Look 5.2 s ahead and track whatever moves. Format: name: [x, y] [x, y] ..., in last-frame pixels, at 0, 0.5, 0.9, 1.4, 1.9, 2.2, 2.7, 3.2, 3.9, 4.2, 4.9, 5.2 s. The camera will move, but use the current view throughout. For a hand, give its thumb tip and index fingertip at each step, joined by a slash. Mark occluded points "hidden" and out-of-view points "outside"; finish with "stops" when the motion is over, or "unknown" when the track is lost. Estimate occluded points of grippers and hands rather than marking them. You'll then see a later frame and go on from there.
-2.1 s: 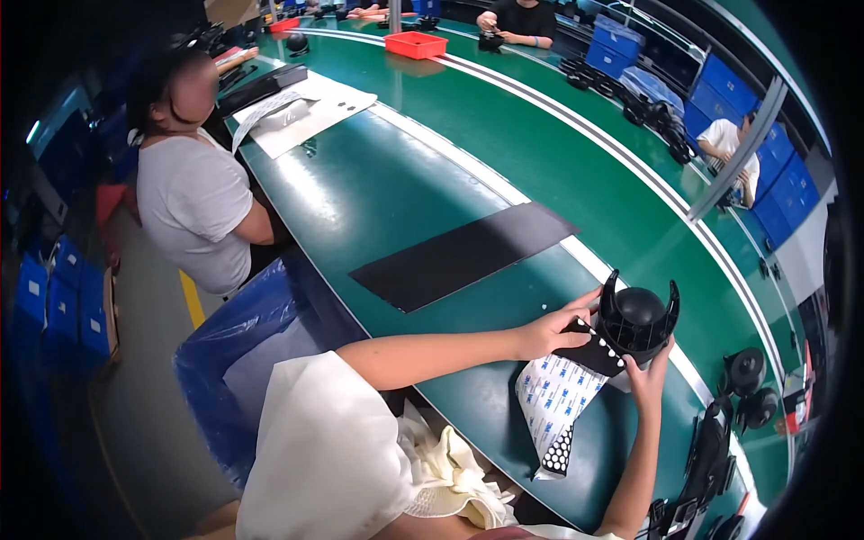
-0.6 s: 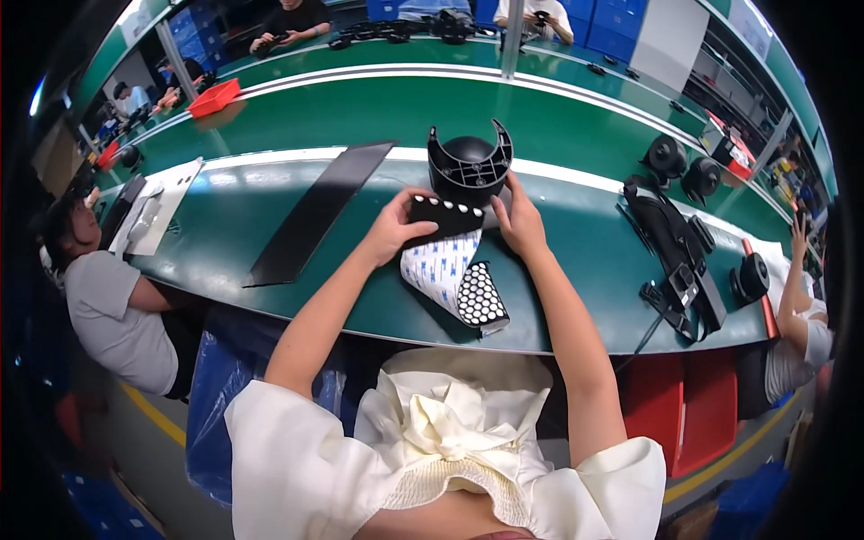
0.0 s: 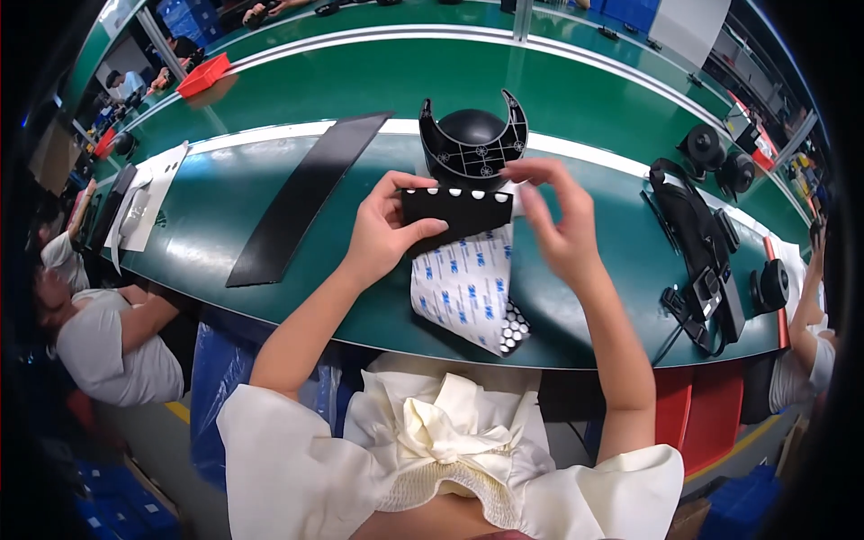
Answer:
black plastic housing with crescent base: [473, 143] [473, 143] [473, 143] [473, 143] [473, 143] [473, 143] [462, 176] [450, 209] [436, 199] [447, 198] [424, 161] [437, 189]
3M adhesive pad sheet: [462, 263] [443, 255] [435, 270] [429, 265] [437, 286] [441, 266] [462, 299] [428, 303] [440, 293] [451, 294] [444, 280] [444, 277]
small round black rubber pad: hidden hidden hidden hidden hidden hidden hidden hidden [487, 218] [525, 204] [400, 147] [410, 159]
small round black rubber pad: hidden hidden hidden hidden hidden hidden [524, 83] hidden hidden hidden [409, 112] [422, 124]
left hand: [444, 227]/[429, 188] [424, 254]/[421, 221] [423, 264]/[419, 247] [421, 264]/[413, 245] [424, 253]/[427, 245] [419, 231]/[414, 226] [421, 266]/[419, 254] [406, 281]/[401, 267] [400, 262]/[390, 251] [407, 264]/[399, 251] [423, 271]/[420, 245] [428, 266]/[417, 250]
right hand: [521, 194]/[519, 171] [453, 242]/[464, 220] [448, 255]/[450, 232] [444, 259]/[425, 224] [463, 255]/[449, 232] [550, 109]/[572, 78] [482, 153]/[529, 94] [475, 202]/[465, 181] [518, 291]/[517, 263] [534, 263]/[529, 212] [415, 155]/[413, 104] [424, 159]/[425, 117]

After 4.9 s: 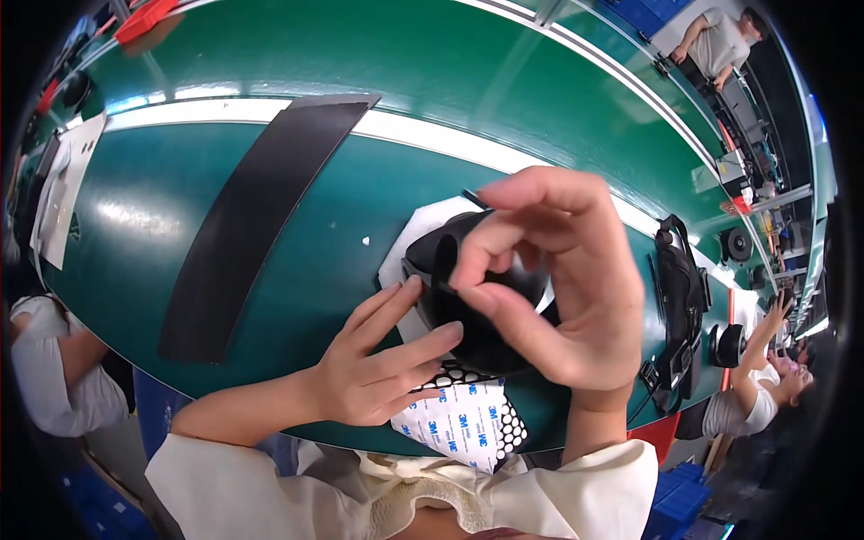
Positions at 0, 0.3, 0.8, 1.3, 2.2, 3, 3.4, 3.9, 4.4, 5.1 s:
black plastic housing with crescent base: [466, 277] [459, 282] [468, 279] [480, 275] [477, 288] [473, 285] [474, 287] [476, 286] [478, 287] [485, 284]
small round black rubber pad: [474, 198] [480, 212] [477, 230] [521, 229] [574, 229] [573, 234] [572, 228] [572, 223] [574, 232] [574, 232]
right hand: [469, 297]/[494, 193] [473, 285]/[493, 204] [468, 281]/[491, 217] [471, 348]/[494, 251] [590, 232]/[582, 221] [584, 255]/[594, 245] [589, 239]/[588, 232] [585, 248]/[595, 231] [597, 201]/[573, 233] [571, 222]/[546, 233]

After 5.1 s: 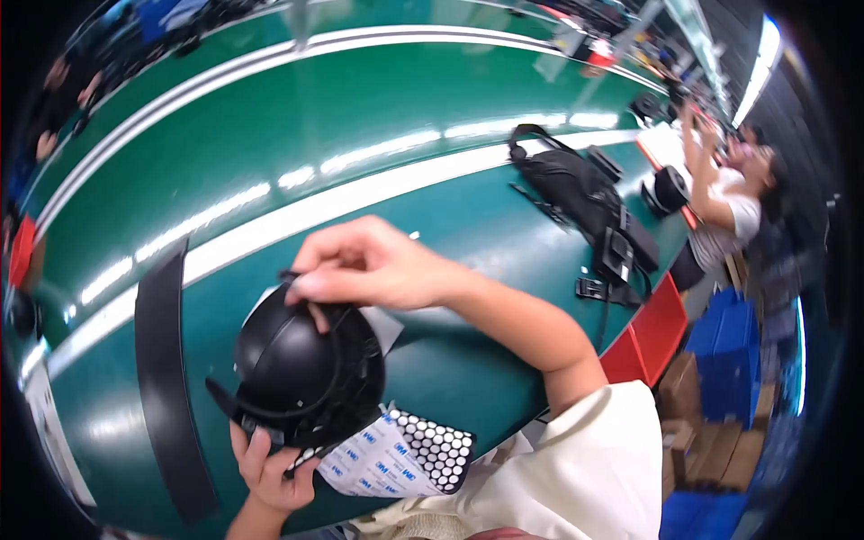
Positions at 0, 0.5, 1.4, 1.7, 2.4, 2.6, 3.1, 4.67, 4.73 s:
3M adhesive pad sheet: [385, 456] [373, 490] [345, 466] [343, 464] [346, 481] [336, 472] [361, 468] [368, 460] [368, 460]
left hand: [314, 459]/[293, 449] [322, 497]/[285, 487] [305, 433]/[290, 422] [304, 431]/[287, 418] [299, 472]/[289, 476] [301, 454]/[284, 464] [314, 458]/[310, 466] [323, 457]/[302, 459] [323, 457]/[302, 459]
right hand: [305, 284]/[306, 300] [369, 495]/[303, 434] [360, 414]/[331, 403] [345, 407]/[327, 396] [333, 397]/[309, 349] [333, 409]/[297, 369] [344, 426]/[313, 393] [381, 375]/[375, 368] [380, 373]/[373, 367]

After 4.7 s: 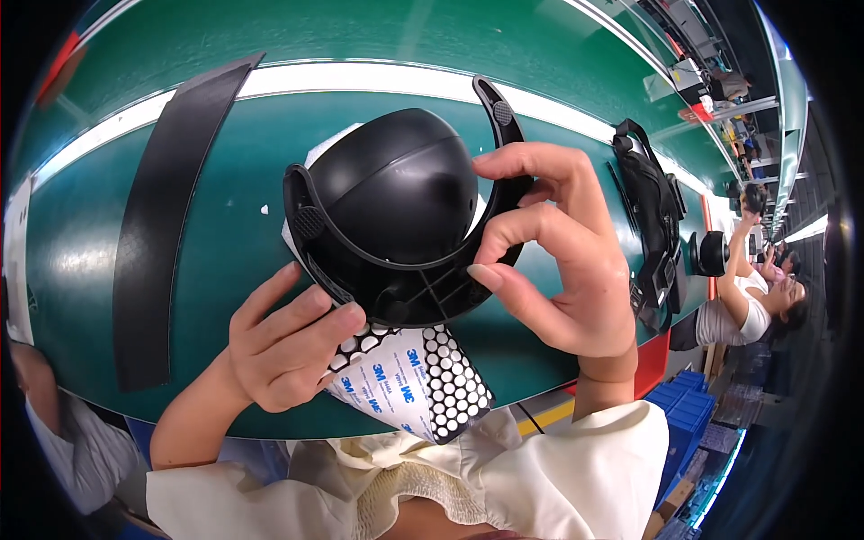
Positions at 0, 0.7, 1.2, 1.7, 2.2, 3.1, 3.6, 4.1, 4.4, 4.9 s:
black plastic housing with crescent base: [402, 213] [393, 215] [345, 198] [405, 200] stops
3M adhesive pad sheet: [402, 378] [400, 378] [365, 366] [421, 383] [498, 352] [484, 381] [487, 388] [487, 423] [481, 421] [479, 421]
left hand: [342, 359]/[314, 355] [339, 361]/[314, 354] [271, 346]/[267, 330] [340, 369]/[340, 362] [487, 346]/[459, 278] [428, 336]/[444, 321] [422, 357]/[395, 340] [427, 390]/[454, 369] [418, 369]/[482, 340] [465, 382]/[481, 342]
right hand: [492, 270]/[495, 259] [483, 256]/[487, 249] [435, 283]/[458, 253] [473, 259]/[447, 250] [516, 320]/[542, 259] [519, 336]/[527, 309] [501, 353]/[517, 314] [511, 393]/[497, 380] [509, 397]/[498, 377] [499, 400]/[508, 385]

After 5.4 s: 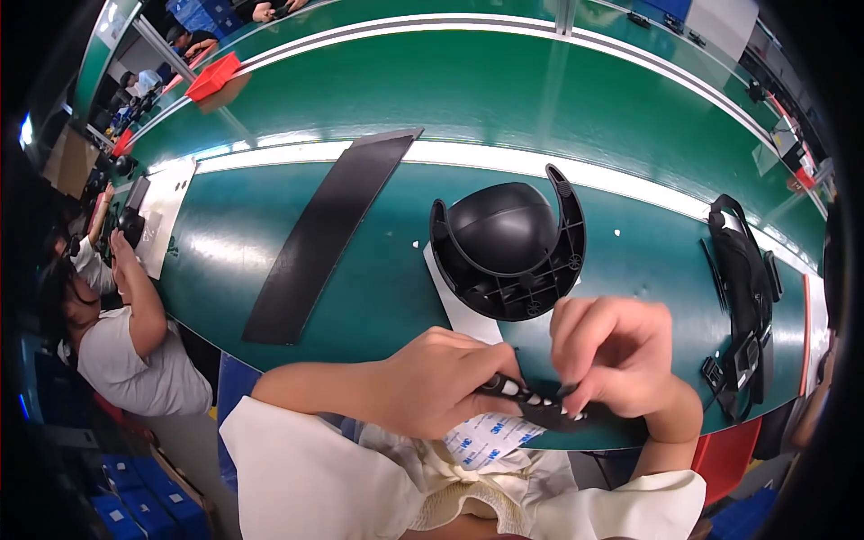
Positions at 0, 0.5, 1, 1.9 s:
3M adhesive pad sheet: [502, 421] [479, 382] [485, 374] [485, 372]
left hand: [509, 411]/[506, 379] [463, 341]/[443, 355] [464, 337]/[458, 342] [472, 326]/[444, 345]
right hand: [551, 403]/[565, 376] [582, 289]/[593, 222] [551, 309]/[558, 259] [554, 326]/[549, 323]

